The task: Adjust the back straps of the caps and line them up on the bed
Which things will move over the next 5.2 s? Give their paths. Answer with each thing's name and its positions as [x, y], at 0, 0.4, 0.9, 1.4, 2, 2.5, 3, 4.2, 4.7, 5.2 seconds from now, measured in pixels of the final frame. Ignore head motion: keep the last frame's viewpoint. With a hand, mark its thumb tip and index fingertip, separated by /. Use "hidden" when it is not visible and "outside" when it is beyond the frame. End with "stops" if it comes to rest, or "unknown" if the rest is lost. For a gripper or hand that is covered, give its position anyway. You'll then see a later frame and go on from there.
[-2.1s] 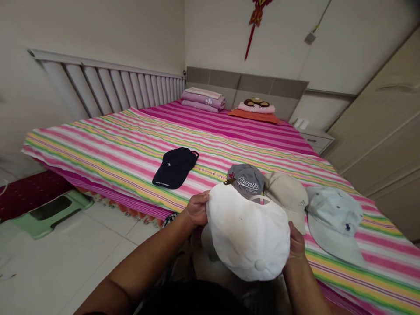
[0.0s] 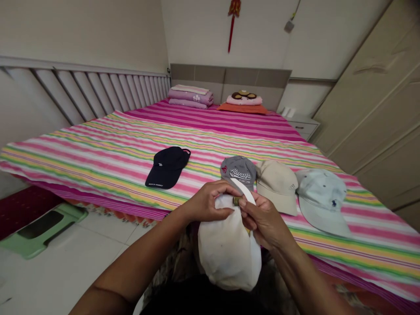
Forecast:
white CK baseball cap: [229, 247] [224, 242] [218, 240] [217, 241] [218, 245] [219, 250] [219, 251] [220, 251] [226, 251] [227, 253]
left hand: [236, 210]/[243, 198] [226, 192]/[229, 186] [220, 188]/[226, 182] [220, 189]/[226, 184] [221, 195]/[225, 188] [227, 203]/[231, 195] [229, 206]/[232, 196] [225, 210]/[229, 200] [211, 196]/[232, 196] [229, 200]/[229, 207]
right hand: [239, 198]/[244, 205] [249, 191]/[245, 201] [245, 195]/[250, 206] [240, 197]/[247, 209] [239, 200]/[245, 212] [235, 199]/[239, 208] [235, 198]/[240, 206] [233, 207]/[238, 216] [236, 203]/[240, 210] [236, 205]/[240, 212]

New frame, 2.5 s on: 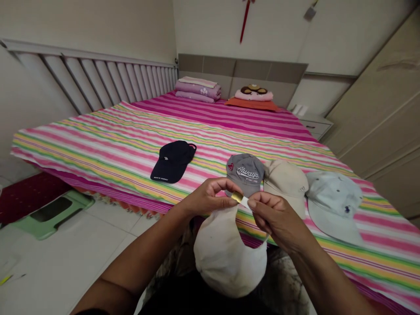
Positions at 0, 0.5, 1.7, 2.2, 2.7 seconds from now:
white CK baseball cap: [228, 252] [227, 253] [228, 252] [235, 253] [236, 255]
left hand: [238, 204]/[241, 195] [240, 206]/[241, 196] [235, 210]/[238, 200] [222, 196]/[242, 196] [239, 201]/[238, 207]
right hand: [247, 200]/[250, 209] [247, 199]/[250, 207] [243, 208]/[247, 217] [246, 204]/[250, 211] [247, 206]/[251, 214]

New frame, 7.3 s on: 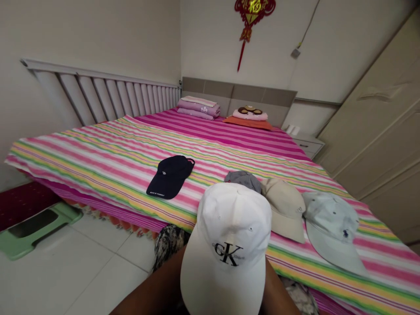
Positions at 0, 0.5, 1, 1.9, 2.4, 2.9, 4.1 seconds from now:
white CK baseball cap: hidden [246, 243] [217, 225] [208, 181] [207, 185] stops

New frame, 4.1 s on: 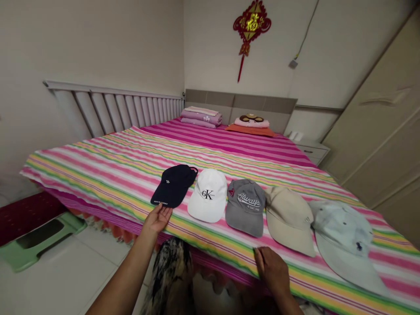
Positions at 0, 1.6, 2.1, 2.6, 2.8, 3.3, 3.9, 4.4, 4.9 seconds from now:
navy baseball cap: [173, 186] [262, 263] [259, 260] [272, 280] [275, 287] [270, 306] [256, 306] stops
right hand: [256, 251]/[256, 255] [303, 242]/[298, 241] [318, 242]/[286, 235] [322, 299]/[305, 272] outside/[313, 281] [335, 284]/[324, 288] [292, 268]/[284, 254] [270, 258]/[269, 251] [301, 256]/[290, 260]

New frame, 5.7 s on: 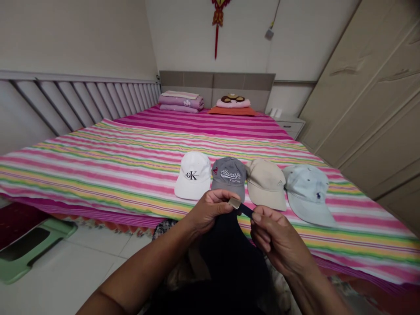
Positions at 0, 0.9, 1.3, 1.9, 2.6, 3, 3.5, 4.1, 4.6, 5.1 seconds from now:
navy baseball cap: [234, 256] [229, 260] [229, 265] [226, 269] [223, 266] [224, 264] [228, 263] [230, 256] stops
left hand: [234, 208]/[238, 199] [233, 212]/[238, 204] [232, 210]/[236, 203] [233, 216]/[235, 209] [230, 217]/[232, 209] [234, 221]/[237, 211] [237, 218]/[239, 208] [238, 204]/[241, 206] [233, 206]/[232, 207] [233, 207]/[225, 211]
right hand: [251, 210]/[258, 225] [238, 212]/[244, 226] [237, 209]/[243, 221] [233, 212]/[240, 220] [235, 216]/[241, 225] [236, 216]/[241, 221] [238, 212]/[240, 207] [233, 213]/[237, 208] [234, 219]/[242, 219] [246, 205]/[235, 210]

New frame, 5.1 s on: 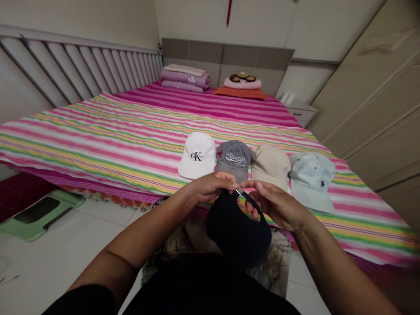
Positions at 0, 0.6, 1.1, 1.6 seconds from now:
navy baseball cap: [237, 230] [234, 238] [233, 241] [233, 243]
left hand: [241, 186]/[231, 190] [233, 194]/[229, 196] [235, 199]/[232, 198] [237, 204]/[236, 201]
right hand: [254, 184]/[241, 189] [245, 203]/[250, 215] [245, 204]/[249, 214] [241, 204]/[247, 217]

